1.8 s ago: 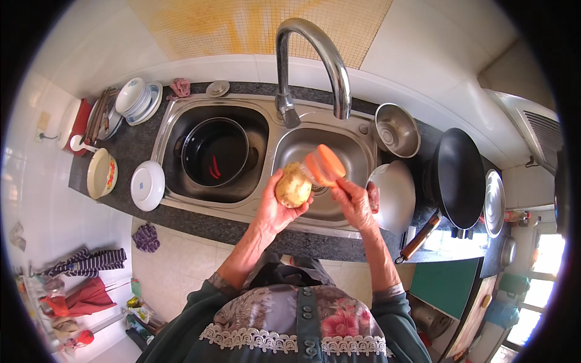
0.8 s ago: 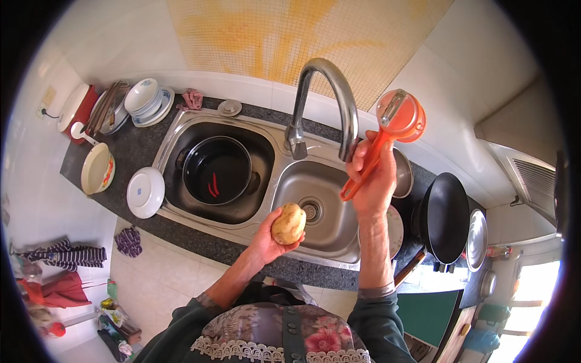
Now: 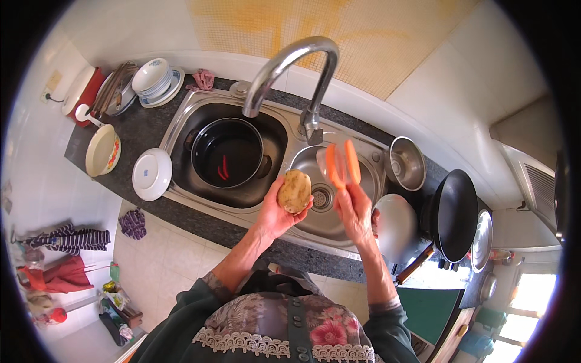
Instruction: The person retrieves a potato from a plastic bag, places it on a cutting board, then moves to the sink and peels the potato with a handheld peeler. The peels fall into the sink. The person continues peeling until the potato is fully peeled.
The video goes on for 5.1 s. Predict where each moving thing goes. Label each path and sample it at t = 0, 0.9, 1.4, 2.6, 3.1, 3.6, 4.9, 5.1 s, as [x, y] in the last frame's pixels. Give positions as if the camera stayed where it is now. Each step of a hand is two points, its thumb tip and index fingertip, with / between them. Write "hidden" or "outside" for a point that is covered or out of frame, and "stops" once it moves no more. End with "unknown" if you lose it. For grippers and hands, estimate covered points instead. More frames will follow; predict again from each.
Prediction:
yellow potato: [294, 191] [306, 199] [302, 201] [303, 207] [309, 204] [319, 207] [309, 201] [309, 198]
orange peeler with peel container: [339, 170] [352, 182] [326, 192] [325, 197] [342, 186] [352, 176] [350, 177] [342, 185]
left hand: [281, 177]/[304, 182] [295, 180]/[314, 190] [297, 177]/[313, 188] [299, 182]/[318, 191] [298, 183]/[315, 192] [308, 186]/[321, 194] [291, 182]/[316, 187] [298, 187]/[313, 184]
right hand: [341, 188]/[336, 189] [356, 200]/[353, 195] [336, 211]/[335, 201] [336, 217]/[335, 207] [347, 206]/[344, 202] [355, 194]/[352, 191] [353, 196]/[349, 194] [350, 205]/[343, 204]

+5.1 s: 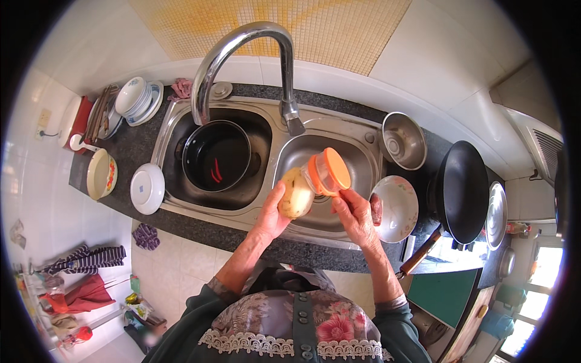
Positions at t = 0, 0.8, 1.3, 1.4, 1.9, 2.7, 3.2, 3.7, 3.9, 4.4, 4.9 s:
yellow potato: [295, 193] [300, 192] [296, 191] [295, 195] [296, 191] [299, 194] [305, 201] [303, 193] [301, 195] [287, 176] [282, 185]
orange peeler with peel container: [327, 175] [344, 165] [331, 174] [338, 171] [332, 176] [337, 179] [349, 176] [352, 177] [335, 190] [311, 194] [328, 180]
left hand: [280, 183]/[299, 177] [294, 200]/[301, 171] [290, 192]/[290, 166] [287, 199]/[291, 168] [289, 195]/[291, 166] [290, 198]/[292, 169] [298, 206]/[303, 175] [286, 182]/[306, 175] [280, 183]/[304, 178] [282, 174]/[303, 170] [263, 174]/[282, 169]
right hand: [336, 196]/[331, 195] [348, 187]/[342, 187] [334, 200]/[336, 188] [340, 196]/[343, 185] [338, 203]/[330, 194] [342, 205]/[337, 199] [354, 203]/[346, 199] [362, 203]/[353, 198] [345, 216]/[340, 208] [323, 216]/[323, 205] [330, 206]/[329, 198]

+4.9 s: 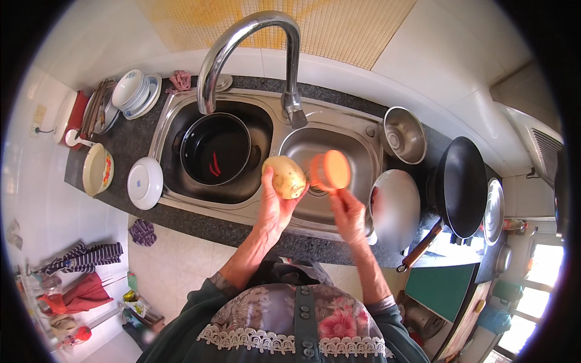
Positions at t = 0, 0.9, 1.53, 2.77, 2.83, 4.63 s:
yellow potato: [285, 178] [291, 177] [303, 185] [282, 165] [281, 165] [289, 183]
orange peeler with peel container: [330, 173] [319, 174] [338, 152] [309, 183] [308, 182] [319, 162]
left hand: [266, 167]/[285, 162] [279, 162]/[299, 161] [287, 168]/[308, 168] [263, 158]/[289, 152] [264, 158]/[289, 153] [274, 165]/[296, 169]
right hand: [333, 199]/[332, 191] [332, 197]/[328, 189] [345, 176]/[342, 168] [320, 204]/[321, 192] [319, 204]/[320, 190] [329, 183]/[326, 172]

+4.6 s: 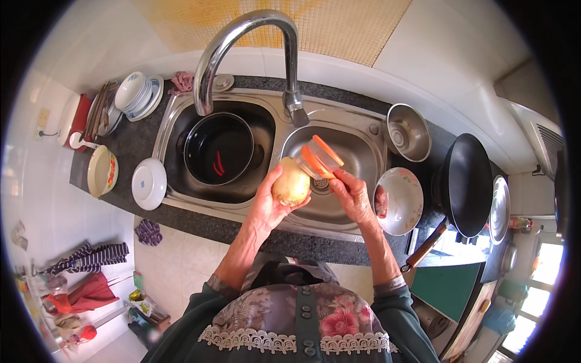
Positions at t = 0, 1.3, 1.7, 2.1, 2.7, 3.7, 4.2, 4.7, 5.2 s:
yellow potato: [290, 182] [292, 190] [297, 196] [298, 194] [290, 180] [290, 196] [300, 195] [296, 192] [294, 185]
orange peeler with peel container: [320, 162] [315, 195] [334, 166] [343, 160] [319, 182] [323, 166] [332, 163] [320, 181] [323, 187]
left hand: [275, 165]/[298, 169] [280, 173]/[303, 175] [290, 188]/[299, 177] [294, 192]/[299, 176] [274, 164]/[300, 164] [274, 180]/[302, 186] [286, 177]/[310, 182] [286, 170]/[307, 175] [278, 167]/[306, 169]
right hand: [330, 183]/[328, 171] [331, 209]/[329, 198] [342, 188]/[340, 180] [352, 182]/[349, 175] [329, 211]/[330, 198] [335, 187]/[336, 172] [342, 189]/[341, 175] [339, 201]/[338, 189] [338, 211]/[335, 194]

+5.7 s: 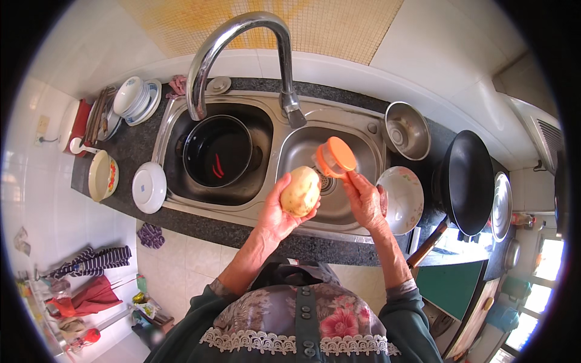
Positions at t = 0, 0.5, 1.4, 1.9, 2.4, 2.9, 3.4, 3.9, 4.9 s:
yellow potato: [300, 191] [298, 186] [301, 196] [290, 180] [302, 190] [307, 194] [302, 191] stops
orange peeler with peel container: [335, 161] [333, 160] [337, 162] [320, 180] [339, 161] [337, 158] [349, 167] [324, 171] [332, 171]
left hand: [283, 172]/[310, 178] [281, 169]/[304, 173] [289, 186]/[305, 174] [272, 164]/[300, 162] [284, 171]/[309, 174] [291, 179]/[310, 173] [301, 206]/[301, 164] [287, 184]/[298, 172] [286, 184]/[302, 173]
right hand: [346, 186]/[346, 174] [342, 190]/[343, 174] [349, 185]/[351, 169] [331, 205]/[329, 195] [346, 185]/[348, 172] [348, 183]/[349, 168] [352, 189]/[347, 185] [335, 193]/[335, 183] [339, 194]/[338, 182]

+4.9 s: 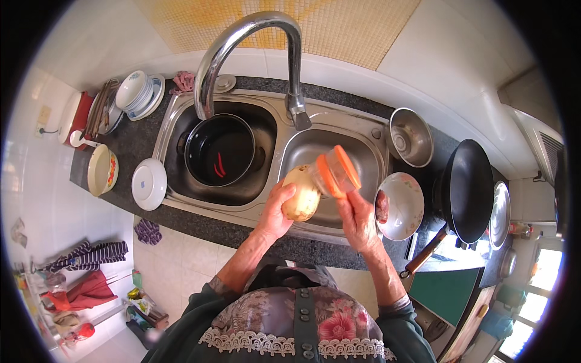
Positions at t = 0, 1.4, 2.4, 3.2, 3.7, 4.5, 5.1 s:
yellow potato: [301, 193] [300, 188] [293, 186] [312, 189] [294, 181] stops
orange peeler with peel container: [336, 175] [346, 174] [339, 170] [334, 174] [322, 176] [326, 173] [329, 169]
left hand: [290, 187]/[306, 176] [286, 170]/[306, 174] [275, 174]/[305, 177] [301, 179]/[313, 170] [279, 162]/[302, 164] stops
right hand: [342, 198]/[342, 187] [357, 191]/[335, 190] [349, 185]/[330, 186] [341, 189]/[324, 193] [330, 202]/[328, 194] [337, 197]/[336, 187] [339, 195]/[338, 184]

